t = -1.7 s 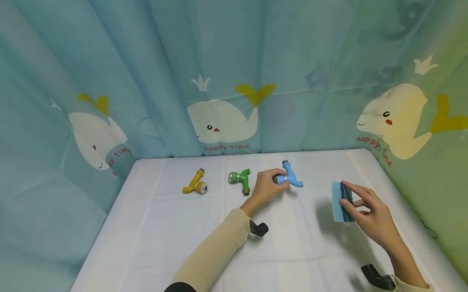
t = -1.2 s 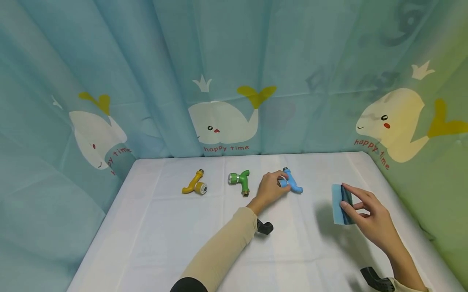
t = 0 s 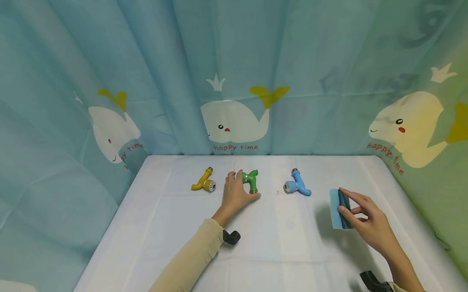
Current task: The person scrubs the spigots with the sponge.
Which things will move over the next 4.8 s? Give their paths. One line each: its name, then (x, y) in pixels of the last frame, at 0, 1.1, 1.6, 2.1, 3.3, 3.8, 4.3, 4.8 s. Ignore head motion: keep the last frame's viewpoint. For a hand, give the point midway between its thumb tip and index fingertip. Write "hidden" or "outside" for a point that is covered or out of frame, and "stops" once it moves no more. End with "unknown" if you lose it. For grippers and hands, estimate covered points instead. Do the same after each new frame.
blue sponge: (340, 208) (328, 208) (317, 204) (308, 203) (278, 190) (271, 190) (276, 190) (275, 192)
left hand: (251, 182) (245, 179) (252, 184) (250, 183) (258, 196) (254, 192) (257, 197) (258, 194)
right hand: (343, 201) (329, 200) (317, 196) (308, 195) (271, 191) (266, 193) (273, 188) (274, 187)

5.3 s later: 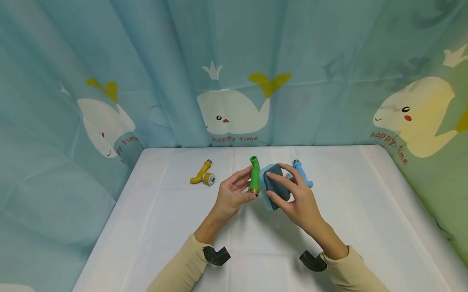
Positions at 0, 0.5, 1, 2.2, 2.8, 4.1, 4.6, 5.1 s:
green spigot: (254, 176) (257, 182) (262, 198) (260, 192) (256, 189) (252, 189) (251, 189) (251, 183)
blue sponge: (275, 187) (279, 184) (283, 175) (276, 195) (274, 207) (271, 205) (273, 203) (275, 193)
left hand: (255, 181) (256, 189) (262, 207) (263, 196) (262, 197) (256, 197) (253, 190) (249, 184)
right hand: (269, 185) (273, 181) (275, 178) (272, 189) (268, 200) (263, 203) (265, 202) (268, 191)

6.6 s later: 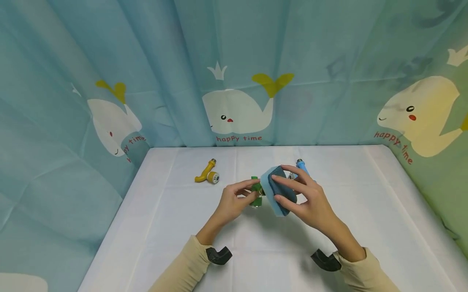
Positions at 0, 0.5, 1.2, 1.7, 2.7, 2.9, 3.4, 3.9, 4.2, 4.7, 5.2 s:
blue sponge: (278, 191) (279, 192) (274, 190) (284, 182) (273, 185) (276, 179) (283, 186) (287, 190) (288, 192) (276, 195) (285, 191)
left hand: (259, 188) (258, 189) (257, 190) (256, 190) (254, 185) (255, 187) (252, 182) (246, 180) (247, 184) (252, 183) (253, 183)
right hand: (275, 190) (276, 191) (269, 190) (272, 186) (267, 184) (268, 182) (279, 185) (283, 189) (284, 191) (267, 192) (278, 187)

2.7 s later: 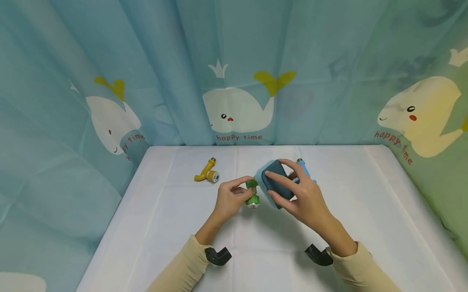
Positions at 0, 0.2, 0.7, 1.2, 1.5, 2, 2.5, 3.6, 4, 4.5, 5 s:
blue sponge: (274, 184) (277, 179) (283, 186) (288, 190) (289, 192) (277, 195) (286, 191) (296, 195) (296, 195) (289, 195) (271, 195)
left hand: (254, 184) (255, 186) (252, 181) (246, 180) (247, 183) (253, 183) (254, 183) (242, 181) (239, 181) (249, 184) (250, 184)
right hand: (268, 184) (269, 182) (279, 185) (284, 189) (285, 190) (268, 191) (279, 187) (290, 190) (290, 191) (283, 191) (264, 194)

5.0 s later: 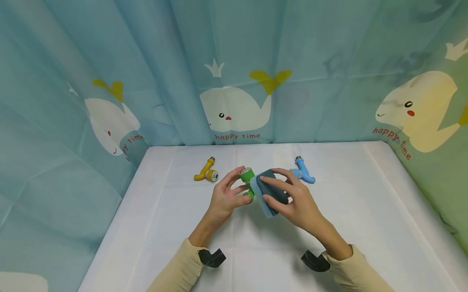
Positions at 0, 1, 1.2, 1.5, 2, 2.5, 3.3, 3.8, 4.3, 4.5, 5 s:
green spigot: (248, 184) (248, 186) (252, 189) (253, 192) (252, 194) (250, 188) stops
blue sponge: (268, 193) (271, 194) (275, 189) (276, 190) (274, 198) (275, 194) (267, 204) (273, 205) (269, 203) (271, 203) (274, 204)
left hand: (248, 182) (247, 185) (249, 189) (251, 192) (251, 196) (250, 192) (262, 195) (260, 196) (262, 194) (260, 194) (256, 191)
right hand: (262, 191) (266, 187) (268, 185) (269, 186) (270, 188) (271, 187) (262, 201) (265, 203) (265, 197) (266, 195) (265, 204)

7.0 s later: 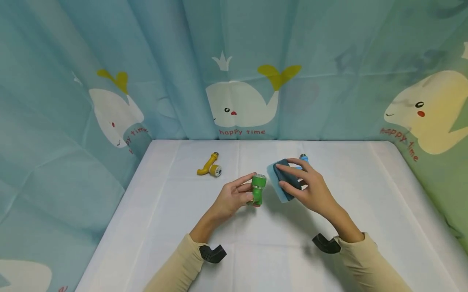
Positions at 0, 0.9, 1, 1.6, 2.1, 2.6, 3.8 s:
green spigot: (257, 189) (250, 194) (250, 194) (247, 196) (246, 197) (247, 199) (246, 193)
blue sponge: (284, 181) (280, 188) (278, 191) (279, 193) (275, 198) (278, 195) (272, 189)
left hand: (255, 184) (256, 193) (255, 194) (253, 196) (254, 200) (255, 202) (251, 190)
right hand: (280, 176) (280, 181) (277, 183) (275, 187) (273, 191) (272, 190) (269, 184)

